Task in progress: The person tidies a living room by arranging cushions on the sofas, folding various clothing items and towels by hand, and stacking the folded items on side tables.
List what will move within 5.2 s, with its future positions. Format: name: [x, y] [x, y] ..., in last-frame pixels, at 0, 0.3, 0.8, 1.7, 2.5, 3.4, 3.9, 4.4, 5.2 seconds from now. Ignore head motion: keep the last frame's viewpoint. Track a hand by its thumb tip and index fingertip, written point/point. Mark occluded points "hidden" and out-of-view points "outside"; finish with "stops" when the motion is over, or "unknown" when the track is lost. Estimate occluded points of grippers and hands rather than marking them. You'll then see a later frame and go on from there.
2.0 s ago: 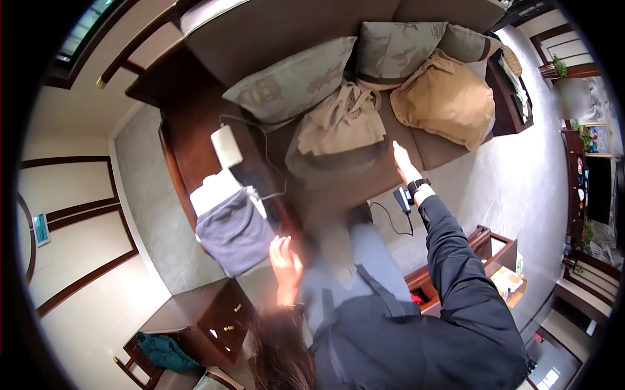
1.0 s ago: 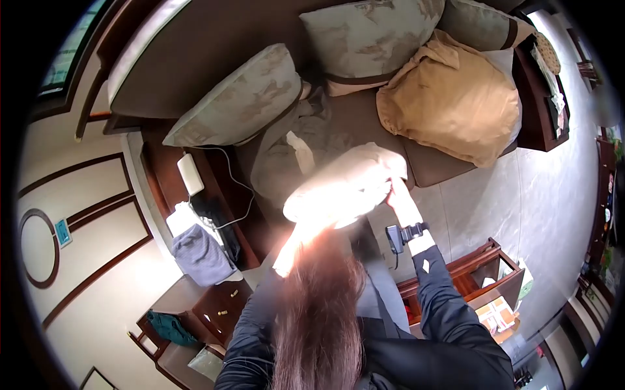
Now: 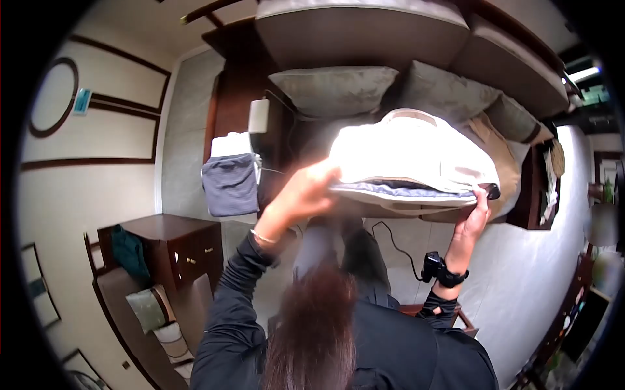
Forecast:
cream canvas tote bag: [410, 164] [343, 194] [167, 191] [229, 161] [215, 155] [235, 73] stops
grey-green polo shirt: [314, 141] [314, 141] [314, 141] [314, 141] [314, 141] [314, 141] [314, 141] [349, 155] [423, 148]
left hand: [331, 190]/[334, 175] [267, 215]/[266, 199] [134, 235]/[126, 233] [195, 157]/[190, 156] [184, 172]/[183, 165] [214, 93]/[203, 81] [198, 119]/[199, 108] [217, 259]/[219, 257] [300, 190]/[307, 185]
right hand: [477, 187]/[475, 181] [413, 166]/[415, 163] [245, 194]/[246, 165] [255, 124]/[273, 125] [261, 152]/[263, 147] [261, 77]/[269, 65] [308, 189]/[317, 180] [328, 176]/[328, 167] [447, 131]/[439, 111]

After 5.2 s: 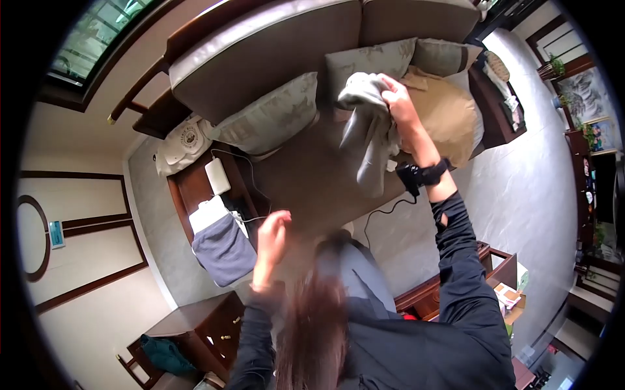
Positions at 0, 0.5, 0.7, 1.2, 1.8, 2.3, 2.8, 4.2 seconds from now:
grey-green polo shirt: [369, 127] [427, 120] [454, 145] [371, 179] [320, 256] [305, 246] [382, 202] [448, 256]
left hand: [283, 223]/[287, 215] [335, 200]/[325, 143] [304, 194]/[307, 185] [166, 286]/[151, 109] [281, 279]/[270, 151] [256, 289]/[211, 149] [319, 216]/[332, 185] [330, 304]/[336, 260]

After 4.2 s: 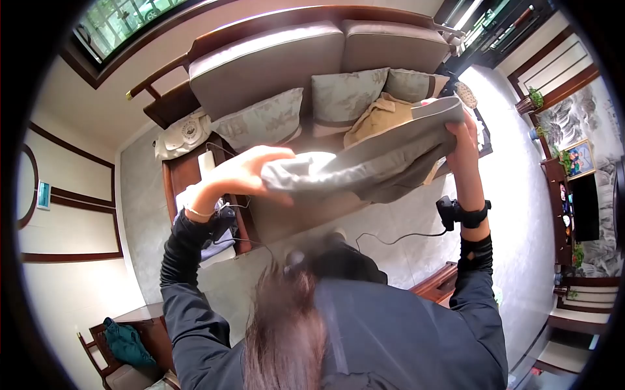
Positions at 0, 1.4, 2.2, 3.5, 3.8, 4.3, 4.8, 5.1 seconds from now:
grey-green polo shirt: [371, 161] [305, 151] [349, 142] [247, 182] [281, 169] [313, 147] [369, 141] [342, 168]
left hand: [287, 192]/[294, 165] [199, 116]/[191, 131] [289, 168]/[295, 159] [161, 165]/[173, 153] [168, 157]/[173, 152] [259, 115]/[257, 98] [325, 149]/[322, 135] [348, 120]/[338, 118]
right hand: [449, 122]/[437, 105] [421, 148]/[419, 146] [410, 67]/[395, 61] [311, 180]/[302, 172] [374, 146]/[374, 140] [320, 102]/[319, 94] [406, 104]/[392, 74] [373, 116]/[366, 89]

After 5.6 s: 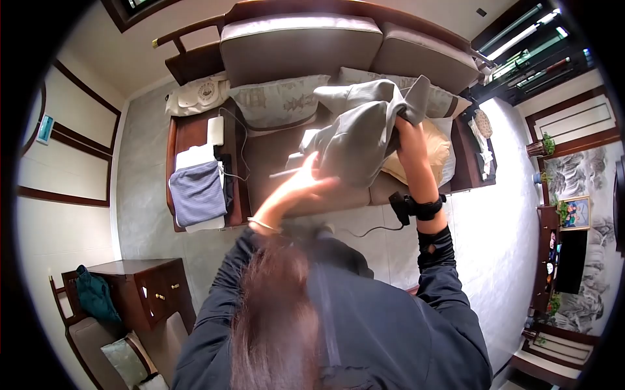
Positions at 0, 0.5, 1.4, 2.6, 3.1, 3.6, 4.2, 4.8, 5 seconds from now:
grey-green polo shirt: [359, 132] [323, 148] [333, 118] [379, 158] [371, 167] [369, 178] [379, 160] [323, 133] [317, 148]
left hand: [333, 174]/[318, 148] [258, 133]/[268, 103] [207, 90]/[213, 94] [320, 156]/[324, 153] [309, 140]/[317, 143] [302, 167]/[307, 164] [296, 221]/[311, 201] [285, 104]/[281, 97] [284, 119]/[287, 111]
right hand: [389, 114]/[386, 106] [387, 121]/[395, 119] [460, 115]/[459, 106] [437, 137]/[431, 139] [438, 155]/[432, 149] [433, 173]/[426, 162] [444, 179]/[439, 170] [361, 97]/[358, 87] [351, 117]/[351, 105]

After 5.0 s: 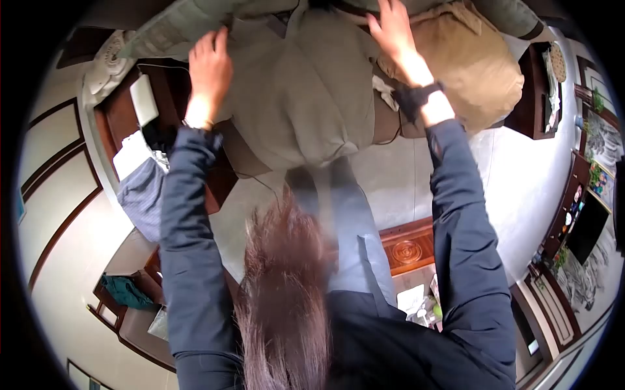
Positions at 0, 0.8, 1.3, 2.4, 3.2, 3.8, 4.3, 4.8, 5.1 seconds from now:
grey-green polo shirt: [303, 93] [305, 117] [323, 137] [314, 130] [298, 100] [298, 98] [327, 171] [369, 386] hidden
left hand: [224, 52]/[226, 36] [317, 161]/[327, 158] [291, 198]/[295, 190] [271, 210]/[271, 211] [251, 39]/[250, 37] [251, 65]/[246, 53] [185, 168]/[176, 125] unknown
right hand: [372, 20]/outside [359, 164]/[356, 163] [375, 185]/[379, 168] [402, 175]/[404, 172] [313, 48]/[321, 37] [341, 47]/[344, 41] [474, 144]/[471, 114] unknown

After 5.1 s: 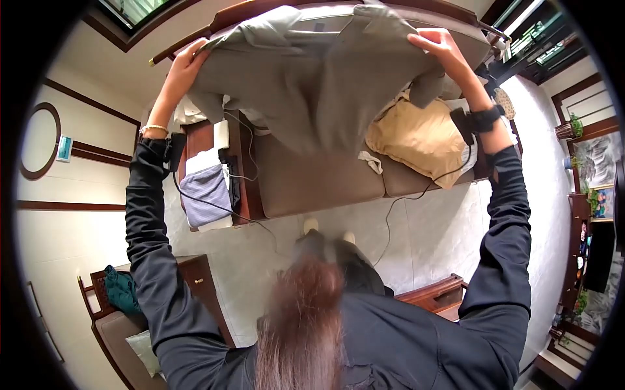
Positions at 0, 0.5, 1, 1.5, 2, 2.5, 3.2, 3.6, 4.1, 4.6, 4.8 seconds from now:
grey-green polo shirt: [314, 83] [296, 87] [312, 82] [324, 163] [323, 155] [338, 157] [341, 165] [339, 152] [327, 111] [320, 174] [318, 169]
left hand: [207, 52]/[209, 45] [227, 71]/[223, 60] [208, 97]/[214, 85] [271, 217]/[278, 211] [271, 154]/[270, 145] [322, 146]/[317, 127] [317, 153]/[314, 152] [308, 142]/[311, 139] [285, 109]/[285, 105] [290, 204]/[288, 210] [285, 191]/[285, 195]
right hand: [410, 40]/[410, 45] [380, 42]/[388, 39] [410, 77]/[415, 74] [379, 198]/[372, 187] [358, 134]/[358, 123] [335, 184]/[333, 189] [350, 187]/[348, 188] [373, 166]/[371, 166] [379, 114]/[376, 113] [354, 192]/[353, 195] [354, 178]/[353, 183]

